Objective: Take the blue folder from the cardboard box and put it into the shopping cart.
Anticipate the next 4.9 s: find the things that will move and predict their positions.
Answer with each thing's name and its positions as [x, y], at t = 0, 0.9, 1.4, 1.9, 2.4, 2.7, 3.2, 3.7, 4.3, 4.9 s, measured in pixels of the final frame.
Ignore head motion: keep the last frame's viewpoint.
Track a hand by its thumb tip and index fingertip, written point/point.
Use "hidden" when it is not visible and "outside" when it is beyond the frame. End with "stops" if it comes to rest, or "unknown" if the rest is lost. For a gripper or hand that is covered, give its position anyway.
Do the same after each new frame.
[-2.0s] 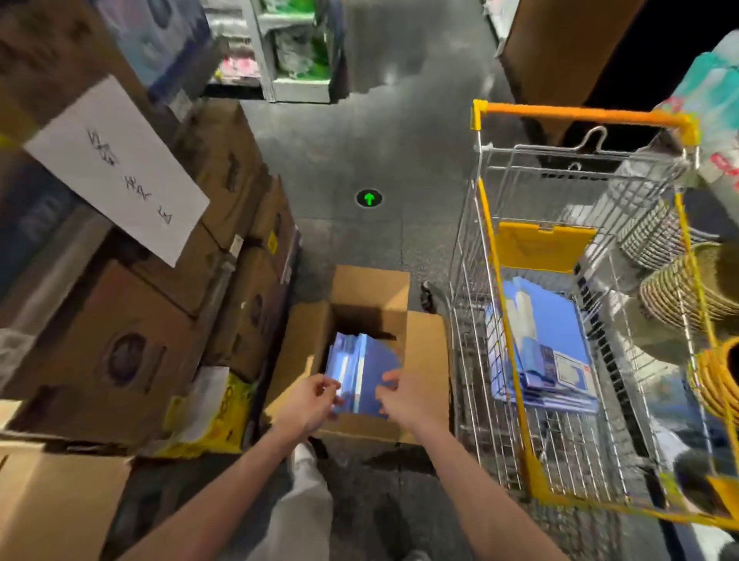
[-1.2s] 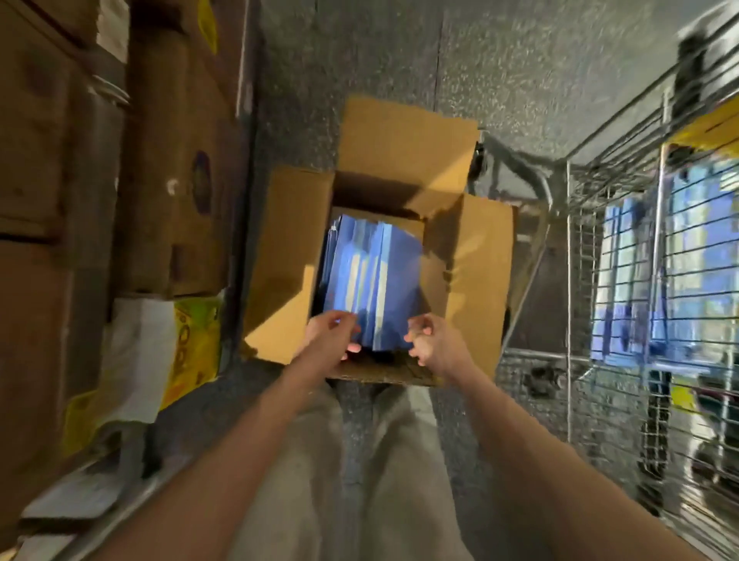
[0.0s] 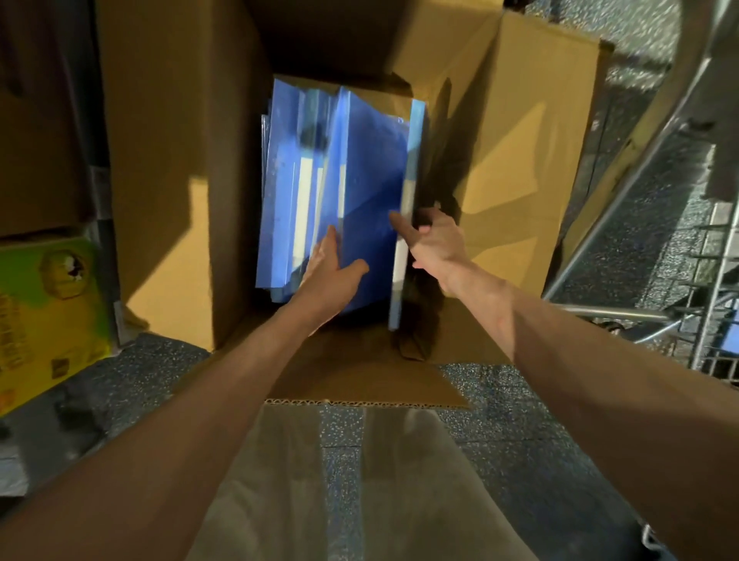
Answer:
blue A4 folder bundle: [393, 211] [426, 223] [444, 214] hidden hidden hidden hidden hidden outside outside
left hand: [363, 261]/[331, 223] [357, 275]/[349, 257] [421, 202]/outside unknown
right hand: [387, 208]/[411, 214] [415, 241]/[429, 237] [493, 256]/[497, 240] unknown

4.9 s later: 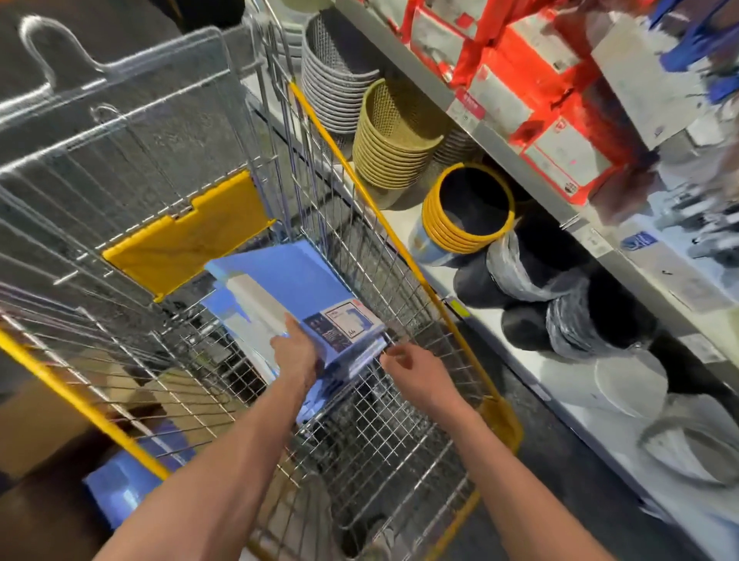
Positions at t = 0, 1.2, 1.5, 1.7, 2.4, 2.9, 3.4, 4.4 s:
blue A4 folder bundle: [139, 477] [139, 477] [139, 477] [139, 477] [139, 477] [139, 477] [168, 485] [184, 468]
left hand: [289, 314]/[291, 344] outside outside outside outside [166, 535]/[153, 537] [182, 519]/[184, 509] [189, 523]/[186, 505]
right hand: [382, 356]/[384, 352] outside outside outside outside [157, 505]/[168, 504] [150, 502]/[173, 480] [165, 489]/[193, 466]

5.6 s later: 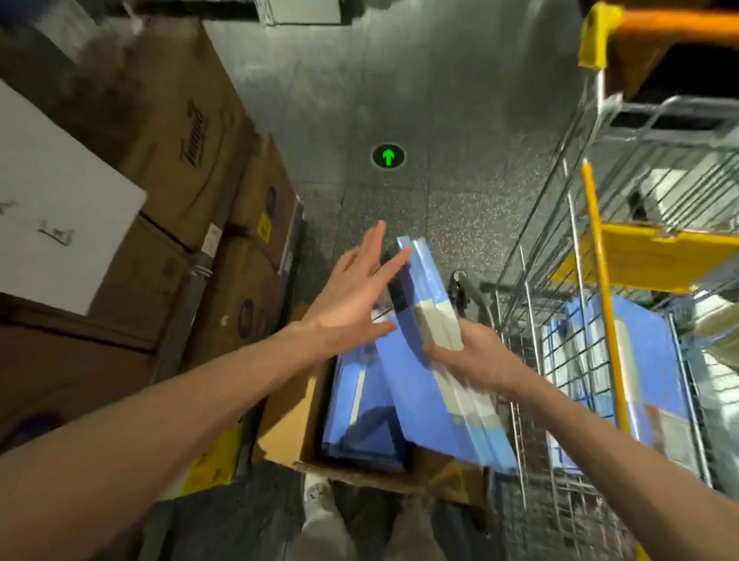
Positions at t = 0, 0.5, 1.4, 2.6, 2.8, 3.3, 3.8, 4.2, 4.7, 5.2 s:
blue A4 folder bundle: [439, 359] [500, 312] [557, 203] [639, 381] [633, 381] [613, 384] [623, 379] stops
left hand: [394, 329]/[407, 250] [463, 272]/[434, 210] [398, 142]/[384, 267] outside/[675, 324] [729, 359]/[685, 331] [710, 330]/[702, 316] [443, 296]/[459, 288] [307, 353]/[316, 349] [346, 393]/[345, 392] [370, 416]/[361, 405]
right hand: [430, 351]/[434, 350] [510, 301]/[540, 268] outside/[641, 342] outside/[723, 447] outside/[725, 448] [736, 430]/[718, 436] [539, 288]/[531, 293] [366, 354]/[360, 371] [369, 380]/[368, 401] [380, 392]/[377, 404]

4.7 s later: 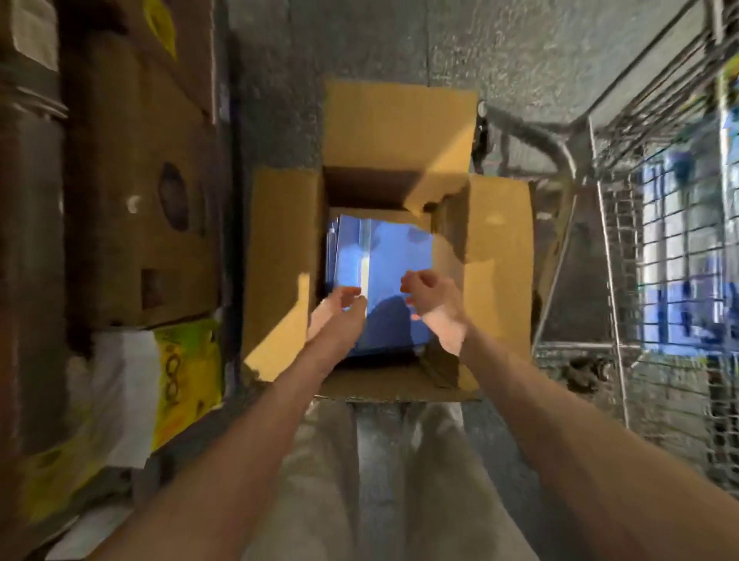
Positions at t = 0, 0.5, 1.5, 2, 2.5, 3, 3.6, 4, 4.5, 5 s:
blue A4 folder bundle: [390, 283] [390, 283] [390, 275] [394, 275] [417, 280] [446, 286] [544, 236] outside hidden hidden
left hand: [370, 293]/[367, 290] [390, 308]/[371, 294] [381, 317]/[377, 300] [359, 297]/[351, 282] [415, 311]/[417, 294] [397, 304]/[395, 291] [480, 191]/outside unknown
right hand: [406, 270]/[403, 299] [398, 277]/[395, 292] [360, 267]/[403, 252] [372, 268]/[411, 253] [397, 265]/[415, 261] [434, 285]/[448, 278] [528, 201]/[510, 162] unknown

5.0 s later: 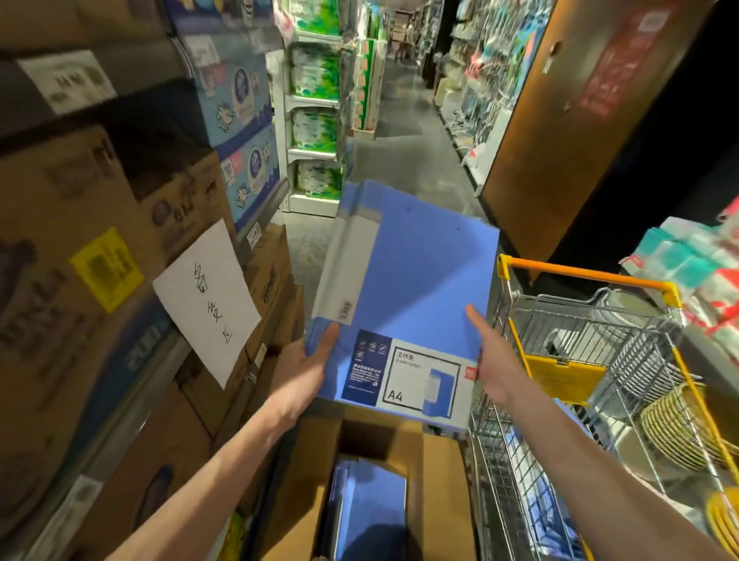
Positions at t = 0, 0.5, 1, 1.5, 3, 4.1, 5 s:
blue A4 folder bundle: [404, 307] [415, 345] [446, 331] [545, 375] [569, 501] stops
blue A4 folder bundle: [372, 511] [372, 511] [372, 511] [372, 511] [372, 511] [372, 511] [385, 495]
left hand: [338, 327]/[330, 361] [361, 298]/[365, 328] [431, 293]/[429, 316] [592, 326]/[577, 352] [456, 363]/[457, 355] [363, 491]/[359, 492] [374, 526]/[376, 514]
right hand: [463, 309]/[457, 316] [475, 307]/[470, 309] [582, 371]/[561, 377] [652, 415]/[653, 409] [520, 358]/[519, 356] [388, 479]/[386, 482] [370, 494]/[380, 498]

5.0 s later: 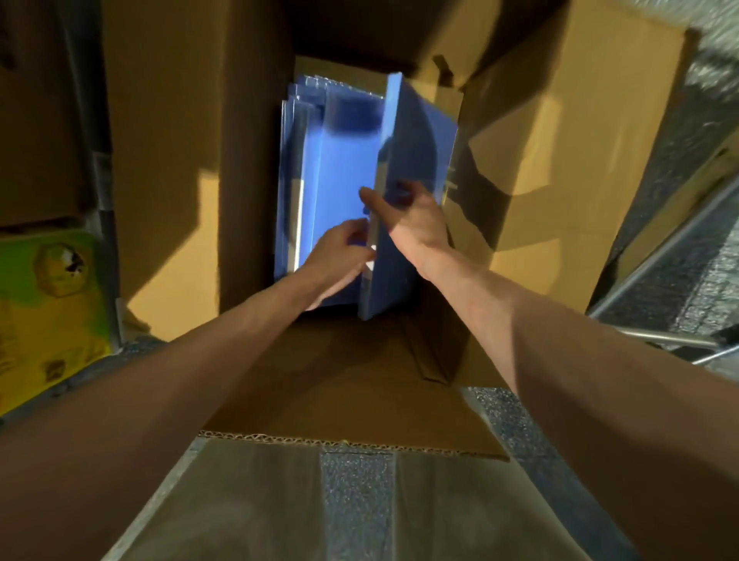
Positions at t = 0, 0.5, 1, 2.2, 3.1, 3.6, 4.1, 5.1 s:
blue A4 folder bundle: [402, 191] [415, 207] [404, 204] hidden hidden hidden hidden hidden
left hand: [369, 253]/[376, 224] [343, 220]/[318, 184] [380, 227]/[398, 215] unknown
right hand: [362, 188]/[391, 187] [396, 203]/[417, 194] [392, 176]/[423, 178] unknown

